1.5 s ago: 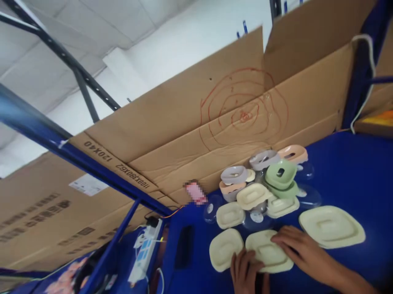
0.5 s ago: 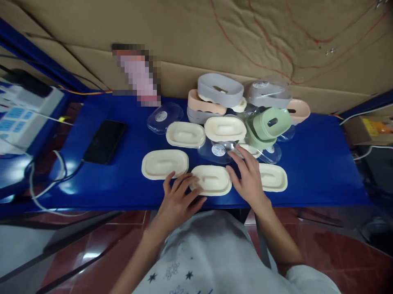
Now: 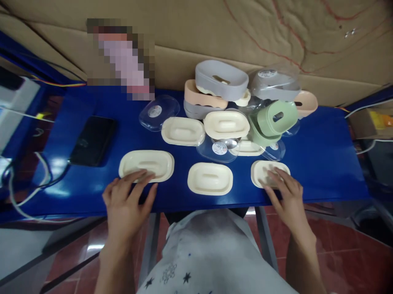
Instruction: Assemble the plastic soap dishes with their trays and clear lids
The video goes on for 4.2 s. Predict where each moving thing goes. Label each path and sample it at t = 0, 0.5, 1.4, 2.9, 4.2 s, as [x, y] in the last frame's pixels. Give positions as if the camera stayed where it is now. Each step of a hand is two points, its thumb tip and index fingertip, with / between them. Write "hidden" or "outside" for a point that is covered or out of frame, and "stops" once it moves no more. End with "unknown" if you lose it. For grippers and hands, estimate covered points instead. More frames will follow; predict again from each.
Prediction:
cream soap dish base: [147, 166] [139, 164] stops
cream soap dish base: [210, 179] [204, 180] [194, 181] [195, 175] [195, 171]
cream soap dish base: [270, 174] [257, 180] [257, 180] [257, 180] [239, 185]
cream soap dish base: [227, 124] [227, 124] [259, 169] [298, 177] [298, 177]
green slotted soap tray: [278, 118] [278, 118] [278, 118] [278, 118] [236, 180]
left hand: [153, 186]/[153, 175] [197, 195]/[201, 191] [188, 198]/[191, 194] [213, 185]/[221, 171] [216, 192]/[224, 184]
right hand: [266, 187]/[268, 172] [242, 172]/[248, 151] [262, 193]/[257, 186] [280, 146]/[284, 129] [233, 201]/[221, 191]

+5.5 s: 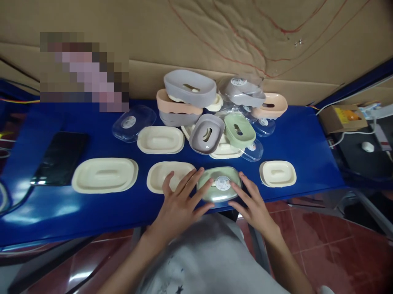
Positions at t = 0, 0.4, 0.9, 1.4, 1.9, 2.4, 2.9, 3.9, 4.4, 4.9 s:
cream soap dish base: [171, 177] [171, 177] [171, 177] [170, 177] [180, 175] [183, 178] [184, 182] hidden hidden hidden
green slotted soap tray: [219, 185] [219, 185] [285, 150] [297, 137] [301, 139] stops
gray slotted soap tray: [207, 134] [207, 134] [207, 134] [207, 134] [207, 134] [205, 155] [188, 174] [184, 180] stops
clear lid with sticker: [220, 183] [220, 182] [287, 147] [299, 134] [302, 136] stops
clear lid with sticker: [134, 123] [134, 123] [134, 123] [134, 123] [134, 123] [134, 123] [134, 123] [134, 123] [130, 130] [183, 178]
left hand: [214, 201]/[214, 181] [213, 199]/[213, 180] [202, 188]/[204, 170] [180, 191]/[184, 184] [191, 187]/[193, 176] [184, 194]/[182, 177] [175, 192]/[178, 184] [164, 187]/[168, 175] [132, 137]/[118, 128] [175, 197]/[175, 178]
right hand: [232, 201]/[231, 185] [230, 197]/[230, 180] [280, 166]/[301, 147] [294, 150]/[314, 136] [230, 151]/[232, 132] [221, 175]/[217, 171] [215, 184]/[223, 159] [201, 196]/[192, 186] [203, 193]/[194, 182] [205, 191]/[196, 177]

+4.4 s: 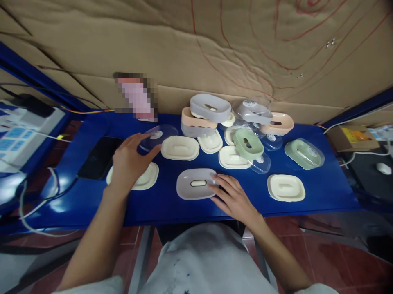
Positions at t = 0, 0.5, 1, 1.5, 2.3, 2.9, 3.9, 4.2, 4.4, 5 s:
cream soap dish base: [235, 157] [235, 157] [235, 157] [235, 157] [235, 157] [235, 157] [207, 177] [209, 177] [210, 177] [207, 186]
gray slotted soap tray: [197, 184] [198, 185] [198, 184] [202, 186] [299, 167] [296, 162] stops
clear lid with sticker: [158, 138] [198, 182] [198, 182] [202, 184] [300, 164] [297, 161] stops
clear lid with sticker: [260, 162] [260, 162] [260, 162] [260, 162] [260, 162] [257, 164] [208, 177] [211, 175] [213, 176] [242, 177]
left hand: [159, 144]/[150, 136] [188, 199]/[191, 182] [190, 198]/[187, 182] [193, 201]/[193, 183] [206, 192]/[211, 179] [209, 191]/[215, 178] [198, 192]/[204, 178] [201, 190]/[205, 175] [201, 191]/[203, 177] [200, 198]/[201, 197]
right hand: [213, 199]/[207, 187] [215, 197]/[209, 181] [215, 196]/[202, 189] [212, 200]/[205, 183] [299, 179]/[309, 165] [250, 174]/[251, 160] [219, 197]/[209, 191] [217, 195]/[210, 186] [221, 192]/[218, 180] [255, 190]/[251, 181]

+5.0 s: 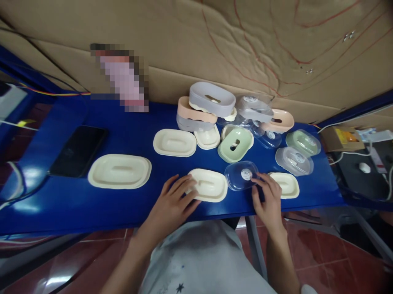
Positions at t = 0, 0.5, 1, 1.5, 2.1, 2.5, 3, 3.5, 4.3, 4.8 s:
cream soap dish base: [282, 185] [282, 185] [282, 185] [282, 185] [282, 185] [282, 185] [282, 185] [282, 185] [240, 169] [234, 167]
cream soap dish base: [174, 143] [174, 143] [174, 143] [174, 143] [174, 143] [174, 143] [174, 143] [174, 143] [190, 176] [195, 176]
cream soap dish base: [207, 185] [191, 179] [188, 182] hidden hidden hidden hidden hidden hidden hidden
green slotted soap tray: [236, 145] [228, 149] [188, 174] [185, 178] [203, 178] [202, 176] [215, 182] [291, 189] [284, 179] [284, 179]
clear lid with sticker: [242, 175] [246, 178] [246, 178] [246, 176] [207, 168] [203, 174] [216, 181] [293, 188] [286, 177] [286, 177]
left hand: [197, 197]/[199, 195] [181, 195]/[184, 181] [178, 191]/[181, 185] [176, 197]/[181, 190] [197, 193]/[197, 178] [195, 192]/[195, 176] [197, 201]/[194, 176] [178, 171]/[175, 153] [187, 193]/[193, 188] [181, 194]/[187, 189]
right hand: [254, 188]/[251, 179] [227, 171]/[219, 161] [204, 192]/[195, 185] [232, 192]/[221, 178] [219, 188]/[217, 172] [220, 192]/[206, 183] [226, 196]/[227, 180] [284, 201]/[306, 194] [252, 183]/[253, 168] [216, 111]/[219, 99]

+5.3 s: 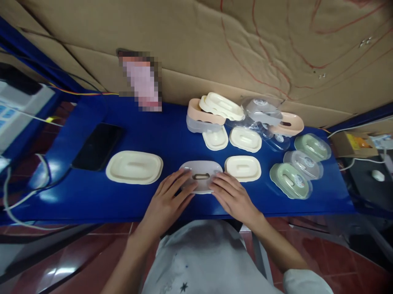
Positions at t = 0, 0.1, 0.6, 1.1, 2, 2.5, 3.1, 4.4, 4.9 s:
cream soap dish base: [243, 168] [243, 168] [243, 168] [243, 168] [243, 168] [243, 168] [243, 168] [206, 177] [208, 179]
gray slotted soap tray: [201, 176] [202, 177] [204, 176] [205, 175] [204, 178] [201, 184] [203, 186] [339, 192] [339, 192]
gray slotted soap tray: [264, 114] [264, 114] [264, 114] [264, 114] [264, 114] [264, 114] [264, 114] [264, 114] [269, 124]
clear lid with sticker: [258, 129] [258, 129] [261, 131] [276, 142] [204, 176] [202, 182] [204, 184] [341, 190] [341, 190]
left hand: [189, 194]/[198, 185] [189, 194]/[198, 186] [194, 192]/[202, 184] [198, 193]/[202, 184] [195, 192]/[194, 173] [192, 196]/[188, 178] [194, 197]/[191, 180] [195, 191]/[196, 187] [197, 192]/[199, 187]
right hand: [215, 195]/[205, 187] [215, 195]/[205, 187] [258, 144]/[267, 134] [271, 149]/[280, 140] [219, 192]/[210, 182] [220, 197]/[207, 190] [213, 198]/[209, 181] [338, 195]/[371, 192] [272, 140]/[274, 135]

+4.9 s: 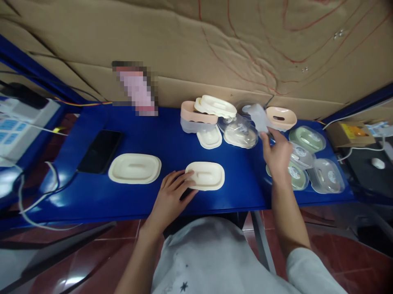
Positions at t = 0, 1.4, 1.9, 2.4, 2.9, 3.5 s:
cream soap dish base: [135, 168] [135, 168] [135, 168] [135, 168] [147, 165] [212, 177]
gray slotted soap tray: [258, 118] [202, 174] [203, 176] [209, 172] [322, 163] [326, 159]
clear lid with sticker: [238, 129] [215, 171] [204, 173] [210, 170] [323, 160] [329, 157]
left hand: [194, 188]/[196, 183] [195, 189]/[190, 167] [195, 188]/[188, 164] [188, 188]/[177, 164] [164, 180]/[161, 171] [204, 196]/[212, 188]
right hand: [263, 133]/[265, 128] [227, 188]/[228, 167] [216, 191]/[205, 175] [218, 190]/[212, 173] [316, 173]/[340, 159] [227, 162]/[219, 148]

